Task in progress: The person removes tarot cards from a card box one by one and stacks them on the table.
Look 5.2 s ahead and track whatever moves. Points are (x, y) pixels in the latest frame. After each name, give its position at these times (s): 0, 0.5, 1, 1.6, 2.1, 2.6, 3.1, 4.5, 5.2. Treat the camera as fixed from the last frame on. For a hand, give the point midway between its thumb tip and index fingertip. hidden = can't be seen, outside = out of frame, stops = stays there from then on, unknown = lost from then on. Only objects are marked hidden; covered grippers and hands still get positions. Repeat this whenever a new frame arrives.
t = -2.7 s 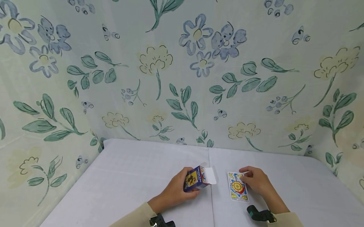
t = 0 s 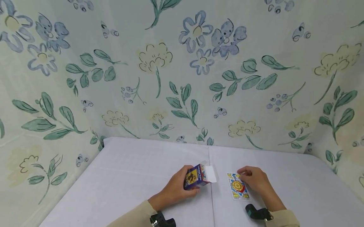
right hand: (244, 177) (244, 176) (244, 174) (240, 167) (234, 163) (228, 159) (220, 161) (211, 172) (208, 175)

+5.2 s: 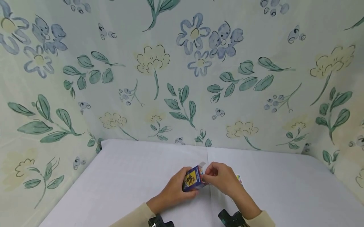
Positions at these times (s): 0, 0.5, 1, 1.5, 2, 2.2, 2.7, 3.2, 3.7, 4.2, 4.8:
tarot card with green wreath: hidden (203, 175) (204, 175) (206, 174) (207, 174) (207, 173) (209, 173) (212, 171) (214, 169) (216, 168) (221, 166)
right hand: (207, 176) (208, 176) (210, 175) (211, 174) (214, 172) (216, 171) (220, 169) (225, 166) (228, 164) (231, 162) (236, 158)

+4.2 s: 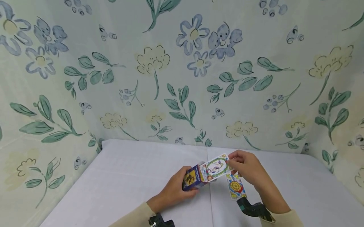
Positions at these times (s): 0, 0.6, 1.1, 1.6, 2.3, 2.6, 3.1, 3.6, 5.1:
tarot card with green wreath: (216, 167) (220, 165) (222, 163) (225, 161) (231, 155) (231, 155) (234, 157) (240, 166) (241, 172)
right hand: (230, 161) (235, 157) (238, 156) (241, 155) (245, 156) (246, 156) (248, 155) (251, 159) (249, 163)

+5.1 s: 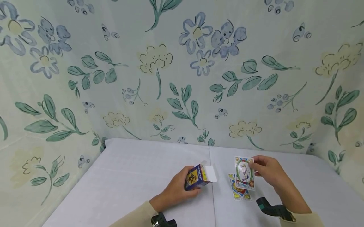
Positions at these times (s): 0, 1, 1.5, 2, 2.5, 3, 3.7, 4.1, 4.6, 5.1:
tarot card with green wreath: (245, 173) (243, 180) (243, 182) (243, 184) (242, 185) (240, 185) stops
right hand: (253, 164) (252, 169) (250, 170) (249, 172) (248, 173) (248, 175) (246, 176) stops

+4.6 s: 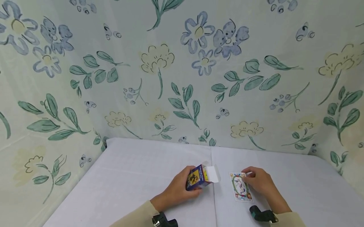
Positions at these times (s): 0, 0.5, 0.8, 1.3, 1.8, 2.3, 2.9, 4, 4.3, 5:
tarot card with green wreath: (241, 186) (241, 187) (240, 188) (241, 188) (240, 188) (238, 188) (238, 193) stops
right hand: (247, 177) (247, 177) (247, 177) (247, 177) (247, 178) (247, 177) (240, 168) (225, 163) (220, 164) (213, 171)

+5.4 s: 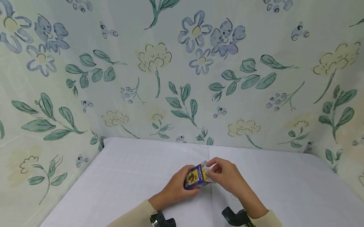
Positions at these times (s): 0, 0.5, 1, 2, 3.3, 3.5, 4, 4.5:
tarot card with purple-winged angel and sun: hidden (204, 173) (205, 173) (207, 174) (210, 173) (210, 173) stops
right hand: (209, 170) (208, 172) (208, 173) (211, 172) (217, 169) (219, 169) (222, 167) (225, 166)

